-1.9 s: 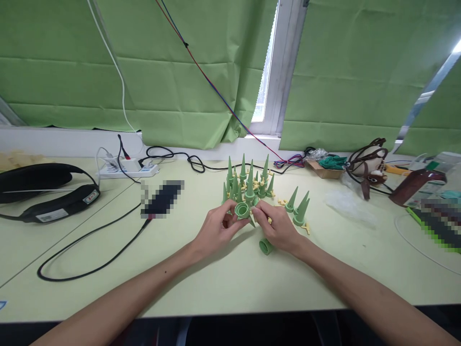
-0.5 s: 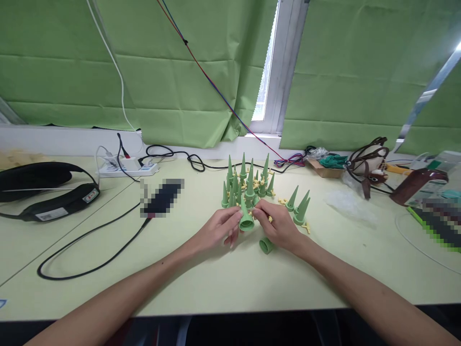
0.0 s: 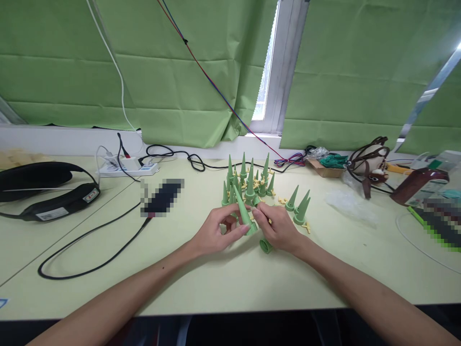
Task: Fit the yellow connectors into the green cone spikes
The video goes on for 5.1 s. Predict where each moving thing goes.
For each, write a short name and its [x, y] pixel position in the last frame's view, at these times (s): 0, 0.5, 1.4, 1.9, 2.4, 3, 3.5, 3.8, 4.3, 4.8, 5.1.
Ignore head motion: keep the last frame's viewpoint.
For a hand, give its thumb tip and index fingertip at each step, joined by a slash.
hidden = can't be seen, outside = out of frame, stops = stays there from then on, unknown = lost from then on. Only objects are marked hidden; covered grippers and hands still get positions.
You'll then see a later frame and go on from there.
left hand: [248, 227]/[253, 211] [249, 230]/[252, 213] [239, 206]/[237, 223] [246, 212]/[241, 227] [251, 224]/[248, 214] [237, 221]/[245, 213] [236, 206]/[235, 221] [246, 214]/[238, 224] [248, 221]/[244, 220] [245, 221]/[248, 218] [246, 217]/[242, 207]
right hand: [255, 211]/[267, 225] [254, 210]/[267, 224] [256, 204]/[253, 211] [253, 209]/[255, 218] [254, 209]/[262, 222] [253, 211]/[261, 224] [255, 208]/[253, 217] [253, 209]/[251, 216] [254, 208]/[260, 221] stops

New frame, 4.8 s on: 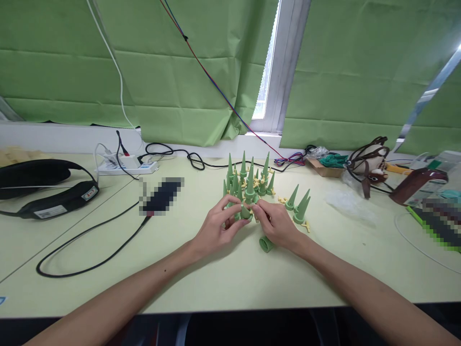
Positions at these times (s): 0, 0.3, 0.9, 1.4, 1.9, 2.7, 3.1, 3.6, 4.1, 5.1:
left hand: [245, 220]/[248, 217] [246, 216]/[243, 205] [246, 211]/[242, 223] [249, 217]/[246, 221] [250, 223]/[247, 217] [242, 218]/[241, 211] [237, 205]/[239, 229] [245, 214]/[235, 231] [251, 226]/[246, 226] [241, 205]/[239, 220]
right hand: [254, 207]/[264, 220] [255, 205]/[261, 219] [255, 205]/[254, 214] [256, 205]/[259, 217] [256, 206]/[264, 221] [256, 206]/[262, 220] [256, 205]/[256, 217] [253, 208]/[256, 220] [253, 208]/[265, 222] [255, 204]/[258, 215]

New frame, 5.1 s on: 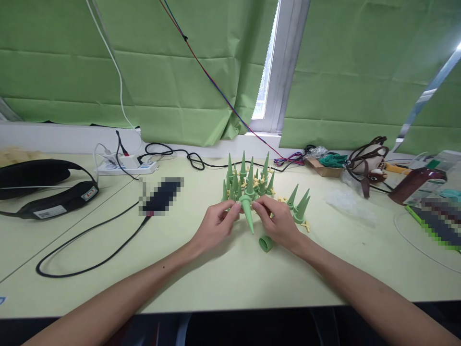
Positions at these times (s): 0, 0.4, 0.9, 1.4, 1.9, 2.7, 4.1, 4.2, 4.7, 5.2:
green cone spike: [248, 210] [248, 216] [248, 215] [246, 209] [242, 213] [242, 215] [242, 223] [242, 224] [241, 221] [239, 217]
yellow connector valve: hidden hidden [253, 206] [254, 210] hidden hidden [246, 233] [246, 233] [246, 230] [247, 218]
left hand: [241, 204]/[239, 220] [246, 212]/[241, 223] [250, 220]/[244, 213] [247, 216]/[244, 200] [245, 208]/[245, 195] [245, 207]/[246, 198] [246, 212]/[240, 229] [246, 212]/[239, 230] [244, 210]/[237, 226] [242, 212]/[235, 219]
right hand: [255, 203]/[257, 215] [255, 205]/[259, 218] [254, 206]/[264, 219] [254, 201]/[263, 218] [249, 204]/[255, 218] [248, 208]/[260, 222] [243, 231]/[255, 241] [243, 231]/[255, 241] [241, 230]/[254, 238] [244, 221]/[249, 226]

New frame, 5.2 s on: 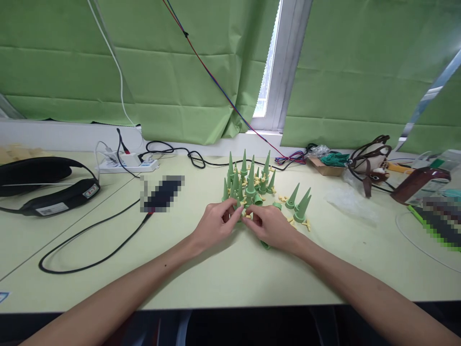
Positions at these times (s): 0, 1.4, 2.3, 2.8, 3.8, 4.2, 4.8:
small yellow valve screw: [261, 213] [261, 213] [247, 211] [246, 210] [254, 201] stops
left hand: [243, 210]/[236, 217] [241, 214]/[235, 220] [241, 214]/[239, 223] [239, 213]/[238, 219] [248, 224]/[239, 230] [244, 214]/[240, 217] [244, 214]/[241, 215]
right hand: [245, 219]/[250, 224] [268, 209]/[265, 213] [255, 214]/[251, 214] [254, 215]/[248, 214] [258, 202]/[254, 204] [262, 199]/[257, 204] [259, 203]/[255, 208]

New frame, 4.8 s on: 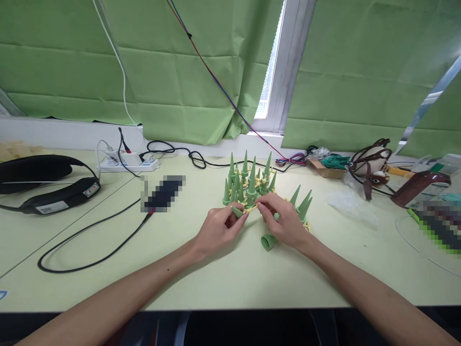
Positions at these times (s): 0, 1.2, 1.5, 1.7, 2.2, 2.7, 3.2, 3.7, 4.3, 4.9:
green cone spike: [238, 214] [240, 220] [240, 219] [241, 219] [242, 221] [242, 223] [241, 219] [242, 221] [239, 216] [242, 221]
left hand: [245, 215]/[242, 217] [246, 219]/[250, 215] [246, 220]/[250, 217] [247, 220]/[250, 217] [250, 223]/[254, 214] [250, 224]/[254, 217] [248, 220]/[251, 213] [249, 222]/[254, 215] [248, 217]/[249, 212] [249, 222]/[253, 217]
right hand: [261, 205]/[256, 210] [257, 211]/[251, 215] [256, 210]/[253, 217] [256, 210]/[255, 219] [256, 209]/[262, 224] [254, 211]/[268, 225] [254, 211]/[252, 213] [255, 212]/[260, 224] [256, 208]/[254, 211] [255, 209]/[268, 223]

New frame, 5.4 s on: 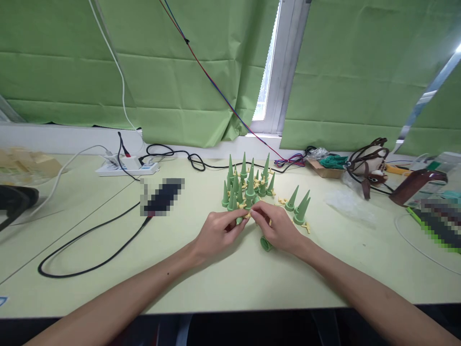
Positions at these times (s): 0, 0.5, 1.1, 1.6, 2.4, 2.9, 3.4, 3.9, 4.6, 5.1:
right hand: [253, 213]/[252, 219] [253, 212]/[261, 224] [253, 212]/[261, 225] [253, 214]/[253, 221] [252, 213]/[262, 225] [253, 215]/[253, 222] [253, 215]/[259, 226] [253, 212]/[262, 226] [252, 216]/[253, 226] [252, 216]/[252, 225]

